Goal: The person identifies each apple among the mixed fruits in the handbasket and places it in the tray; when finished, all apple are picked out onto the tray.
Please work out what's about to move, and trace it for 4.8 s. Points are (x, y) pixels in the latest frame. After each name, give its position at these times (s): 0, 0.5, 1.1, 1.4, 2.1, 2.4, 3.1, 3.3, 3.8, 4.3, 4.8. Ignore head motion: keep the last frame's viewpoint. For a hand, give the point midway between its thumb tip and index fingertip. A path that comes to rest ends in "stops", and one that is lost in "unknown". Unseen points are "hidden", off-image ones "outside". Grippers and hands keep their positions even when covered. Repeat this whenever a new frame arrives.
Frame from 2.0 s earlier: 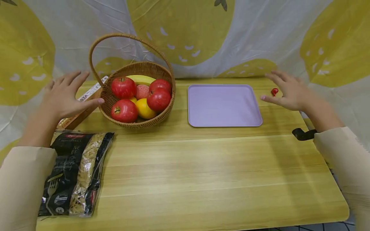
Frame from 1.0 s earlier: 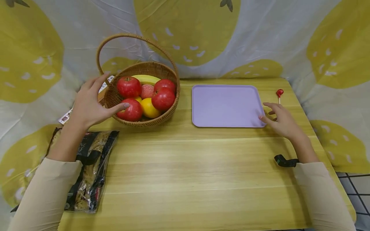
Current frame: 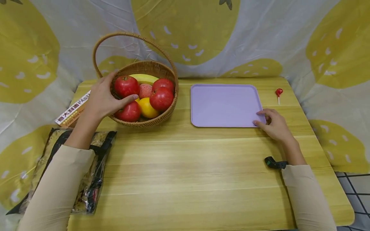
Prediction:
red apple: (127, 87) (127, 87) (128, 86) (129, 86) (130, 81) (137, 81) (182, 92) (200, 95) (207, 92) (209, 89) (209, 88)
left hand: (122, 81) (123, 78) (126, 79) (127, 79) (130, 74) (138, 76) (184, 90) (202, 93) (207, 89) (208, 87) (207, 86)

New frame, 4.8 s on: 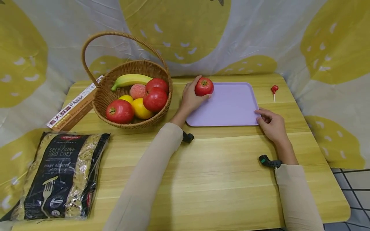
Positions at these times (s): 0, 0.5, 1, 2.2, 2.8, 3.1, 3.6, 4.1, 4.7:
left hand: (202, 84) (199, 87) (206, 93) (156, 93) (149, 93) (151, 94) (153, 96) stops

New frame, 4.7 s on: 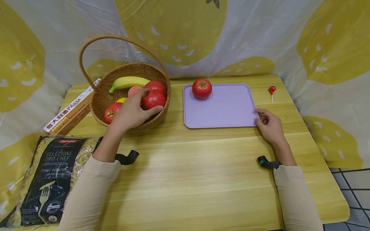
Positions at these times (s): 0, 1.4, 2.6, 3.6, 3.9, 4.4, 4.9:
red apple: (154, 100) (177, 100) (219, 92) (228, 93) stops
left hand: (152, 98) (178, 99) (218, 92) (226, 91) (224, 90) (222, 91) (218, 98)

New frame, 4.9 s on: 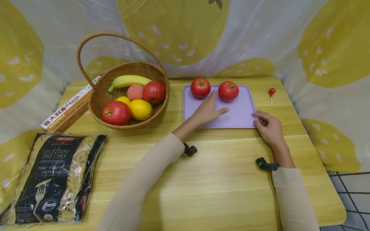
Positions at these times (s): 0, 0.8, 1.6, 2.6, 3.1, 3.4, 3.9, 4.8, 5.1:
red apple: (116, 113) (116, 113) (116, 113) (118, 112) (119, 113) (119, 109) (122, 103) (154, 98) (172, 100)
left hand: (218, 98) (187, 104) (119, 100) (118, 108) (120, 110) (121, 109) (124, 101) (158, 96) (175, 99)

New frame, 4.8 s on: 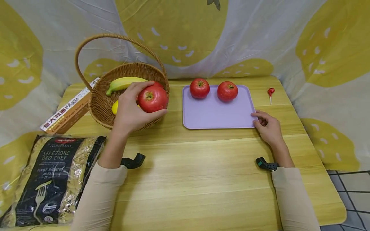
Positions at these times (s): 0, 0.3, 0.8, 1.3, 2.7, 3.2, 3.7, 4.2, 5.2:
red apple: (153, 99) (170, 101) (199, 110) stops
left hand: (157, 97) (174, 100) (201, 109) (203, 107) (199, 107) (195, 112) (188, 114) (155, 96) (151, 89)

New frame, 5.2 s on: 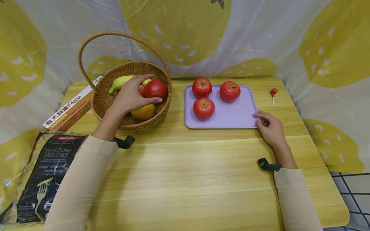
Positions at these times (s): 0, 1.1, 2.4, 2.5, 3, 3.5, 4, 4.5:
red apple: (156, 91) (155, 91) (147, 88) (145, 88) (145, 87) (162, 85) (206, 94) (228, 103)
left hand: (153, 87) (154, 88) (148, 78) (147, 78) (148, 87) (166, 83) (209, 93) (232, 101)

